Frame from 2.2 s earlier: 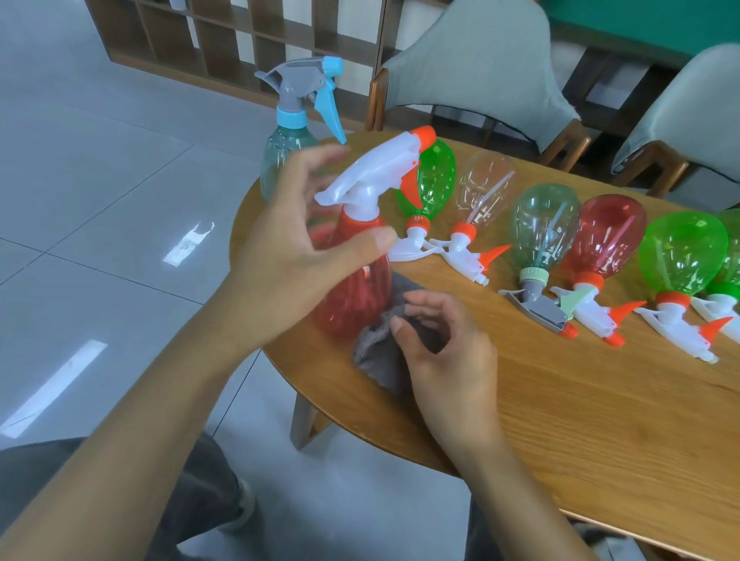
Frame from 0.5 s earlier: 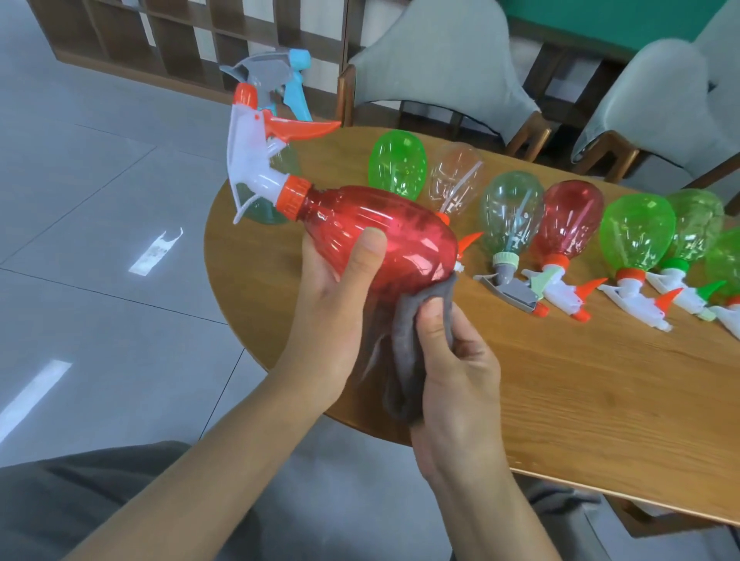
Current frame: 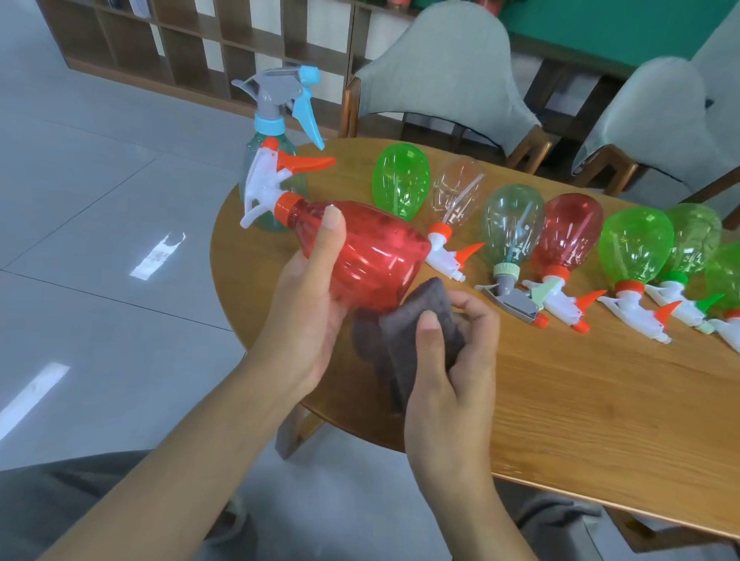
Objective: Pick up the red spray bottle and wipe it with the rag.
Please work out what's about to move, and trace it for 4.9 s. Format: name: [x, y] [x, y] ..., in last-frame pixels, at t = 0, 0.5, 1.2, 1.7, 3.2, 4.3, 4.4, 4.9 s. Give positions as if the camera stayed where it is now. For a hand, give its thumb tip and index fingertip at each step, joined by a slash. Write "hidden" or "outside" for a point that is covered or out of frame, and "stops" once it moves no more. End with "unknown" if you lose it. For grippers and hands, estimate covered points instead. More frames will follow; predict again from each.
red spray bottle: [347, 243] [360, 250] [376, 263] [355, 258] [385, 284] [368, 271] [372, 275] [376, 291]
gray rag: [402, 338] [405, 351] [419, 356] [427, 355] [451, 297] [411, 321] [409, 334] [416, 356]
left hand: [337, 211]/[366, 226] [351, 221]/[385, 233] [360, 226]/[398, 237] [384, 253]/[374, 234] [413, 313]/[390, 264] [369, 269]/[380, 240] [372, 277]/[380, 244] [392, 338]/[389, 262]
right hand: [437, 308]/[433, 300] [411, 315]/[409, 317] [437, 310]/[442, 312] [460, 310]/[454, 315] [450, 255]/[450, 244] [425, 275]/[426, 268] [425, 286]/[428, 279] [432, 310]/[435, 299]

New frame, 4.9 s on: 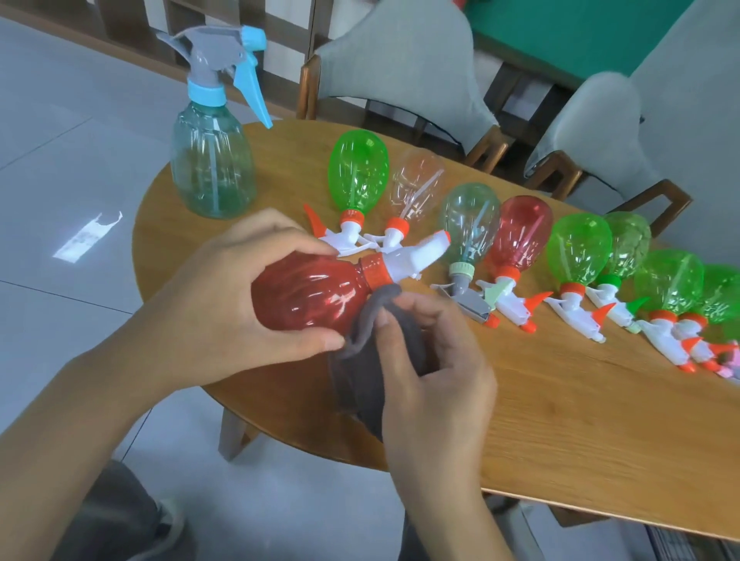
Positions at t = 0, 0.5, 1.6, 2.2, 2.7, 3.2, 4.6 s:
red spray bottle: [324, 291] [335, 295] [434, 338] [515, 375] [574, 382] [600, 375] [620, 394]
gray rag: [365, 364] [375, 364] [468, 381] [572, 408] [619, 408] [656, 401] [644, 405]
left hand: [339, 345]/[340, 260] [339, 333]/[353, 254] [435, 352]/[446, 300] [530, 426]/[524, 337] [589, 415]/[575, 345] [619, 431]/[604, 342] [625, 424]/[629, 358]
right hand: [384, 314]/[388, 302] [403, 309]/[419, 318] [477, 332]/[498, 328] [600, 359]/[608, 357] [631, 357]/[635, 355] [649, 365]/[662, 368] [686, 372]/[606, 345]

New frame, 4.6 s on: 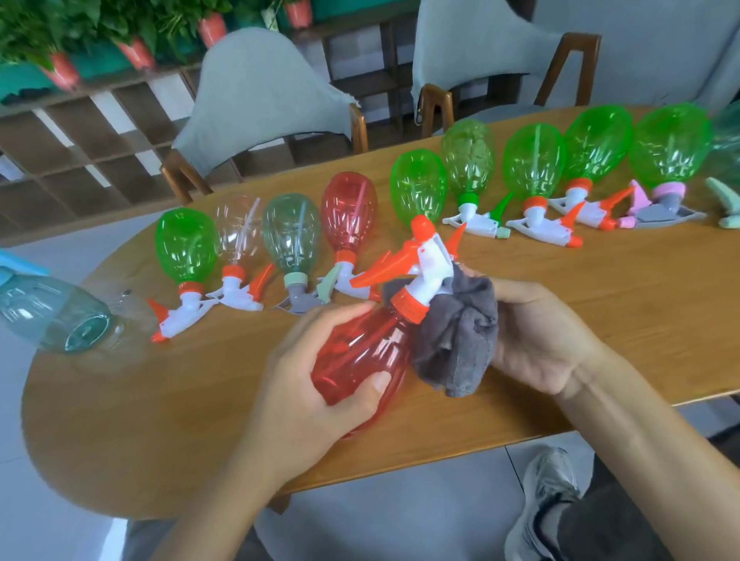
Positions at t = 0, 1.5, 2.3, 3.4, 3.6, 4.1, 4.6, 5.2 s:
red spray bottle: [372, 347] [401, 315] [384, 334] [353, 338] [355, 336] [338, 346] [152, 351] [73, 323]
gray rag: [456, 330] [470, 330] [490, 298] [448, 341] [456, 341] [434, 338] [335, 361] [295, 406]
left hand: [382, 375]/[376, 307] [442, 352]/[381, 289] [399, 370]/[363, 308] [365, 380]/[340, 308] [370, 377]/[343, 308] [356, 387]/[312, 323] [159, 386]/[119, 327] [90, 325]/[42, 318]
right hand: [454, 285]/[420, 284] [459, 292]/[470, 290] [501, 245]/[495, 253] [399, 280]/[424, 300] [414, 280]/[443, 312] [429, 242]/[412, 286] [350, 293]/[307, 321] [284, 345]/[260, 350]

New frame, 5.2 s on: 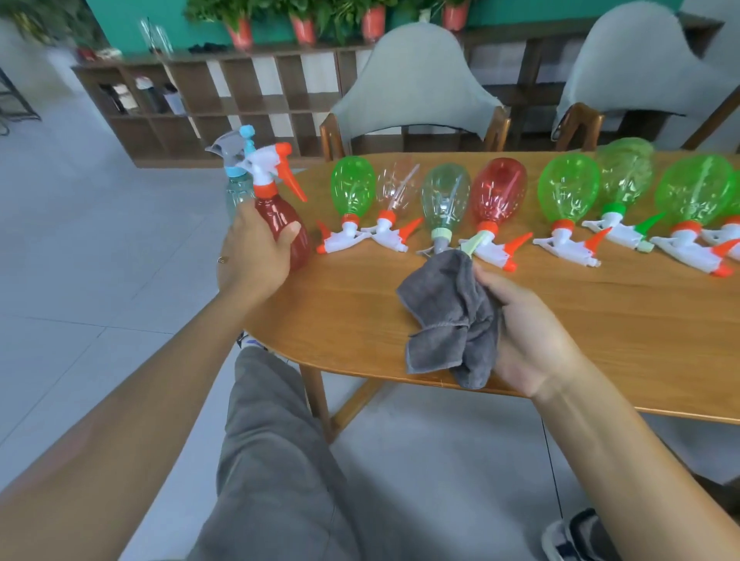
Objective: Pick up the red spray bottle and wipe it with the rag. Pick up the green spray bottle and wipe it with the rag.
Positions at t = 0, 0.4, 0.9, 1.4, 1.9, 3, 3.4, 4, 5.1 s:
red spray bottle: [277, 217] [261, 222] [256, 232] stops
gray rag: [451, 318] [448, 311] [440, 308] [449, 312] [465, 304] [501, 283] [477, 277] [485, 275] [487, 299]
green spray bottle: [353, 191] [353, 191] [353, 191] [320, 199] [343, 196] [439, 281] [438, 287] [433, 290] [425, 289]
left hand: [293, 221]/[261, 207] [270, 232]/[235, 207] [335, 260]/[332, 247] [348, 245]/[337, 227] [375, 226]/[362, 213] [484, 182]/[457, 203] [471, 184]/[453, 203] [460, 197]/[439, 214] [438, 213]/[477, 183]
right hand: [462, 266]/[430, 270] [461, 257]/[428, 262] [451, 256]/[420, 264] [461, 259]/[430, 264] [484, 253]/[447, 253] [503, 259]/[488, 251] [483, 258]/[458, 253] [468, 261]/[464, 256] [486, 273]/[476, 270]

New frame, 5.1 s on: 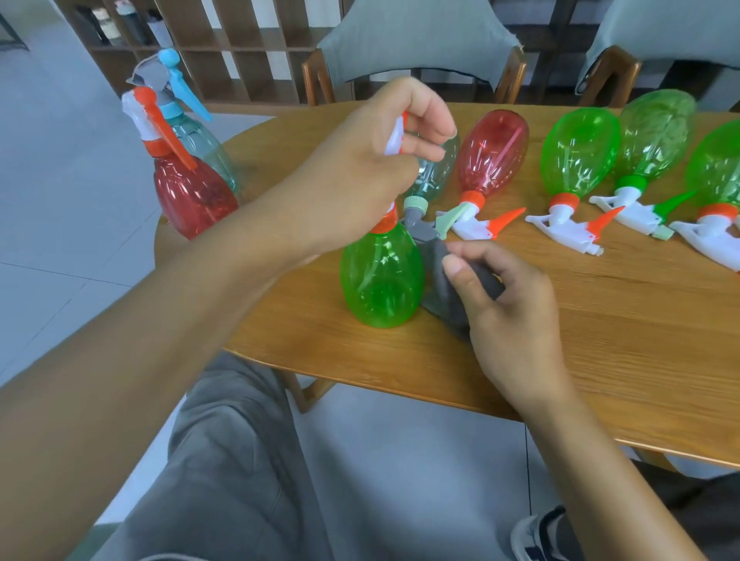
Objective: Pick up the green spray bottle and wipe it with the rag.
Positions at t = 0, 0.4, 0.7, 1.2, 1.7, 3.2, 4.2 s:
gray rag: [449, 291] [447, 274] [447, 276] [450, 300] [458, 298] [459, 293] [478, 275]
green spray bottle: [382, 272] [380, 276] [380, 275] [386, 273] [394, 267] [397, 263] [409, 275]
left hand: [388, 178]/[442, 138] [400, 178]/[451, 143] [406, 181]/[452, 148] [409, 179]/[457, 150] [454, 157]/[432, 131] [467, 99]/[417, 160] [489, 138]/[451, 170]
right hand: [450, 259]/[439, 254] [427, 247]/[420, 246] [427, 255]/[425, 252] [432, 297]/[436, 277] [444, 297]/[455, 272] [436, 289]/[446, 271] [441, 261]/[487, 226]

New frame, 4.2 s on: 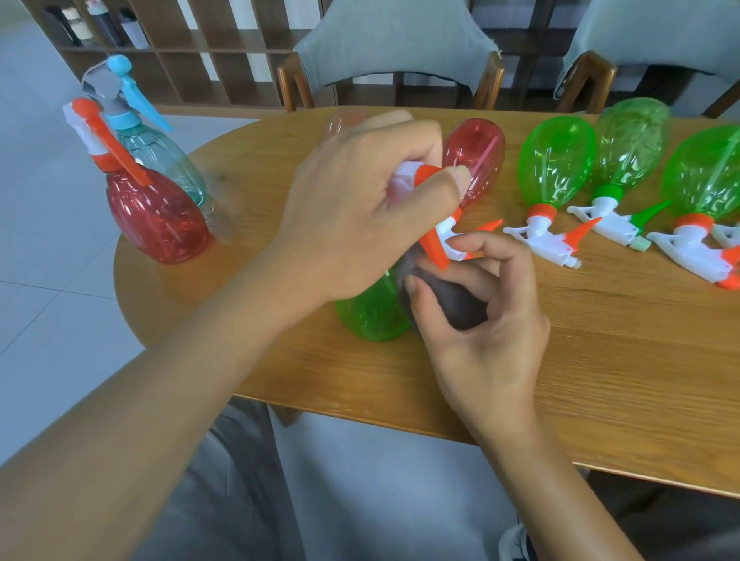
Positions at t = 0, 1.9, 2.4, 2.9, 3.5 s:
gray rag: [449, 301] [443, 287] [447, 281] [445, 313] [456, 268]
green spray bottle: [375, 303] hidden hidden [394, 272] [388, 269]
right hand: [411, 284]/[456, 250] [427, 266]/[420, 258] [419, 261]/[425, 255] [424, 327]/[434, 303] [435, 253]/[436, 239]

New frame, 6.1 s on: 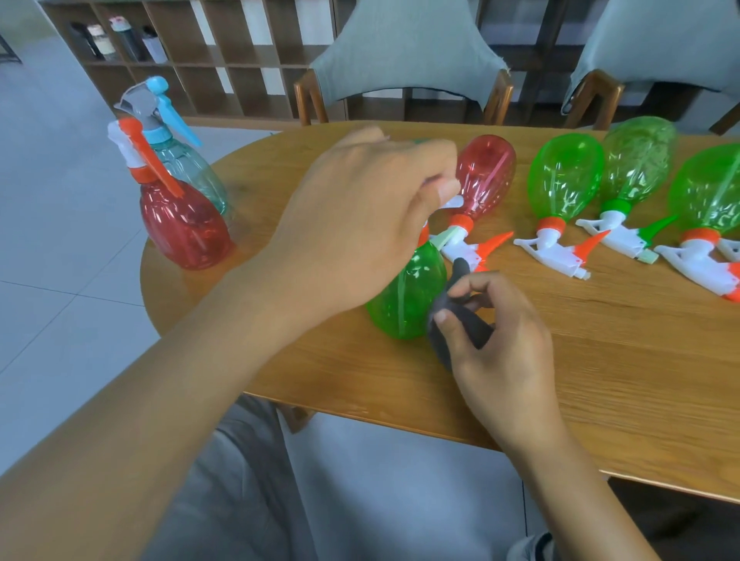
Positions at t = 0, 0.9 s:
gray rag: [460, 322] [463, 294]
left hand: [449, 165]/[428, 196] [449, 172]/[469, 163]
right hand: [442, 317]/[452, 299] [459, 279]/[448, 270]

